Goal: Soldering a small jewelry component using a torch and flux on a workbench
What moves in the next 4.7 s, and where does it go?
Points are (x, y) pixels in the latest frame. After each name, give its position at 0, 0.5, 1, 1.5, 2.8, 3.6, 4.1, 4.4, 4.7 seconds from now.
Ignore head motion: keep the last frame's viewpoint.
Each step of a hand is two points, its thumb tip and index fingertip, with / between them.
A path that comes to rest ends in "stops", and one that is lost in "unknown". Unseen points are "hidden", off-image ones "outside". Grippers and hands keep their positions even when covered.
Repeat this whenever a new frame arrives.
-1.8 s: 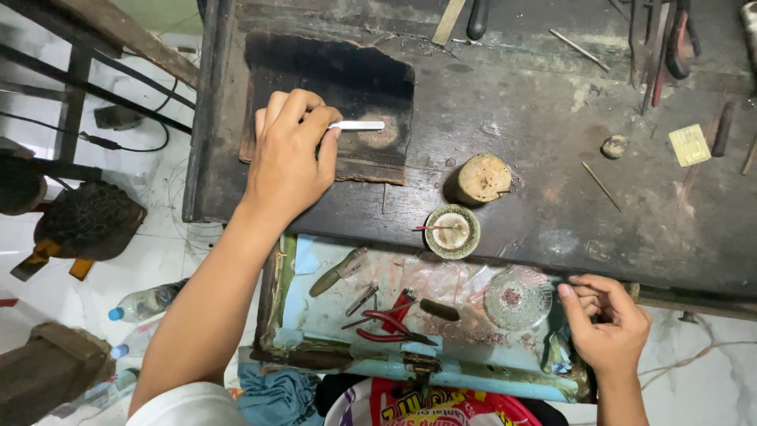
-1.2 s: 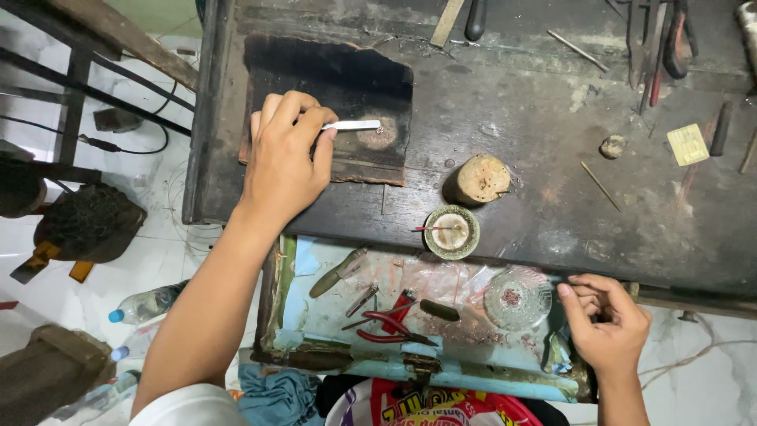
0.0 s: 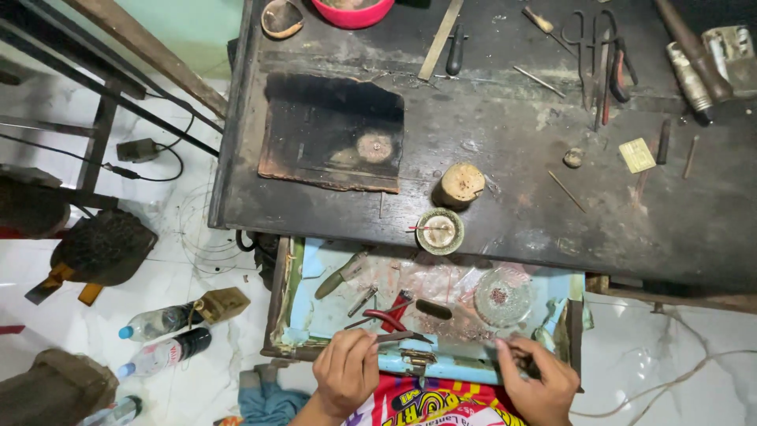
silver metal tweezers: (388, 337) (391, 259) (358, 166) (359, 165) (360, 166) (352, 166) (386, 228) (384, 223) (381, 223)
light blue workbench drawer: (426, 310) (428, 296) (425, 287) stops
left hand: (375, 345)/(374, 336) (366, 256)/(366, 247) (343, 168)/(341, 161) (344, 165)/(342, 157) (347, 166)/(346, 159) (340, 167)/(339, 160) (371, 231)/(373, 225) (368, 229)/(362, 211) (180, 231)/(181, 230)
right hand: (501, 342)/(511, 342) (520, 291)/(527, 300) (518, 285)/(524, 292) (517, 285)/(523, 291) (515, 284)/(522, 288) (514, 285)/(521, 288) (502, 300)/(505, 296) (418, 323)/(426, 319) (392, 339)/(404, 301)

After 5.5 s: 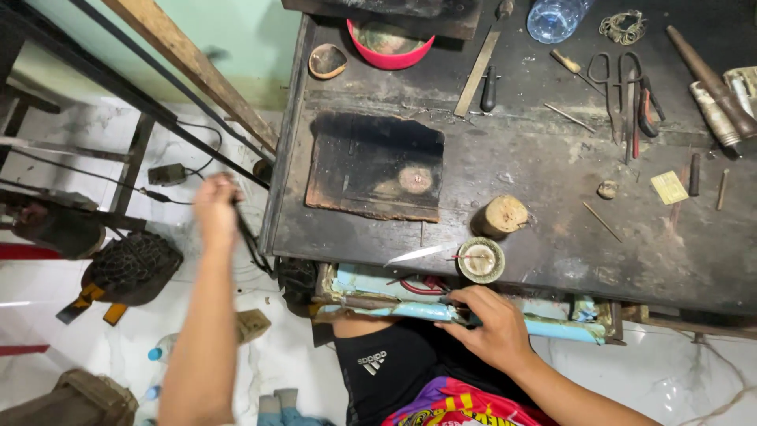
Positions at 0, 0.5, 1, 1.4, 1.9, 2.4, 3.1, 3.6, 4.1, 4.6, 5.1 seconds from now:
metal soldering torch with hose: (227, 196) (134, 309) (249, 297) (404, 262) (530, 285) (504, 278) (498, 269) (473, 275) (469, 292) (455, 294) (447, 284)
red lighter: hidden hidden hidden hidden hidden hidden (444, 294) (436, 300) (408, 264) (435, 238) (412, 300)
left hand: (226, 187)/(231, 185) (208, 344)/(206, 340) (336, 344)/(340, 330) (403, 316)/(414, 304) (433, 291)/(421, 293) (427, 291)/(417, 282) (455, 297)/(435, 293) (435, 307)/(437, 299) (399, 242)/(427, 274) (428, 220)/(447, 246) (424, 312)/(408, 295)
right hand: (436, 325)/(449, 299) (451, 343)/(451, 321) (367, 368)/(373, 353) (427, 341)/(416, 349) (503, 353)/(485, 334) (487, 349)/(467, 332) (481, 341)/(461, 326) (465, 356)/(473, 311) (457, 371)/(482, 309) (443, 376)/(467, 308) (433, 362)/(457, 292)

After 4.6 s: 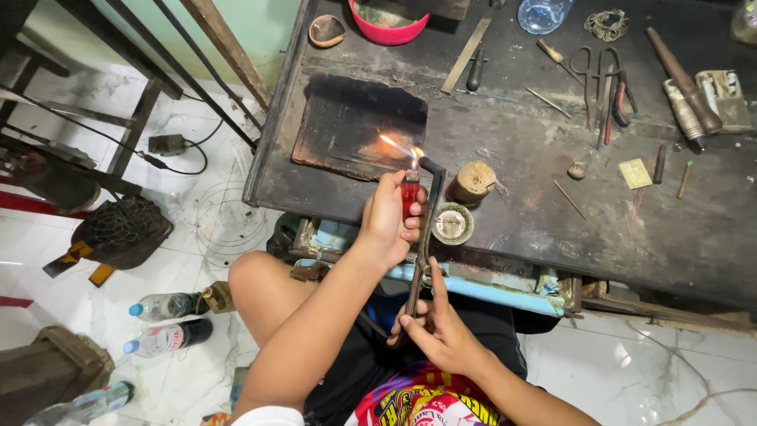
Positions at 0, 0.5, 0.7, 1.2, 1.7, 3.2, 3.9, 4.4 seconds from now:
metal soldering torch with hose: (423, 246) (416, 236) (403, 226) (377, 211) (376, 201) stops
red lighter: (410, 195) (384, 254) (412, 249) stops
left hand: (404, 174)/(419, 198) (393, 261)/(380, 247) (390, 270)/(387, 250) (366, 258)/(358, 226) (367, 251)/(363, 220) stops
right hand: (404, 320)/(433, 259) (396, 306)/(425, 245) (386, 301)/(410, 238) (454, 294)/(461, 246) (494, 263)/(499, 244) stops

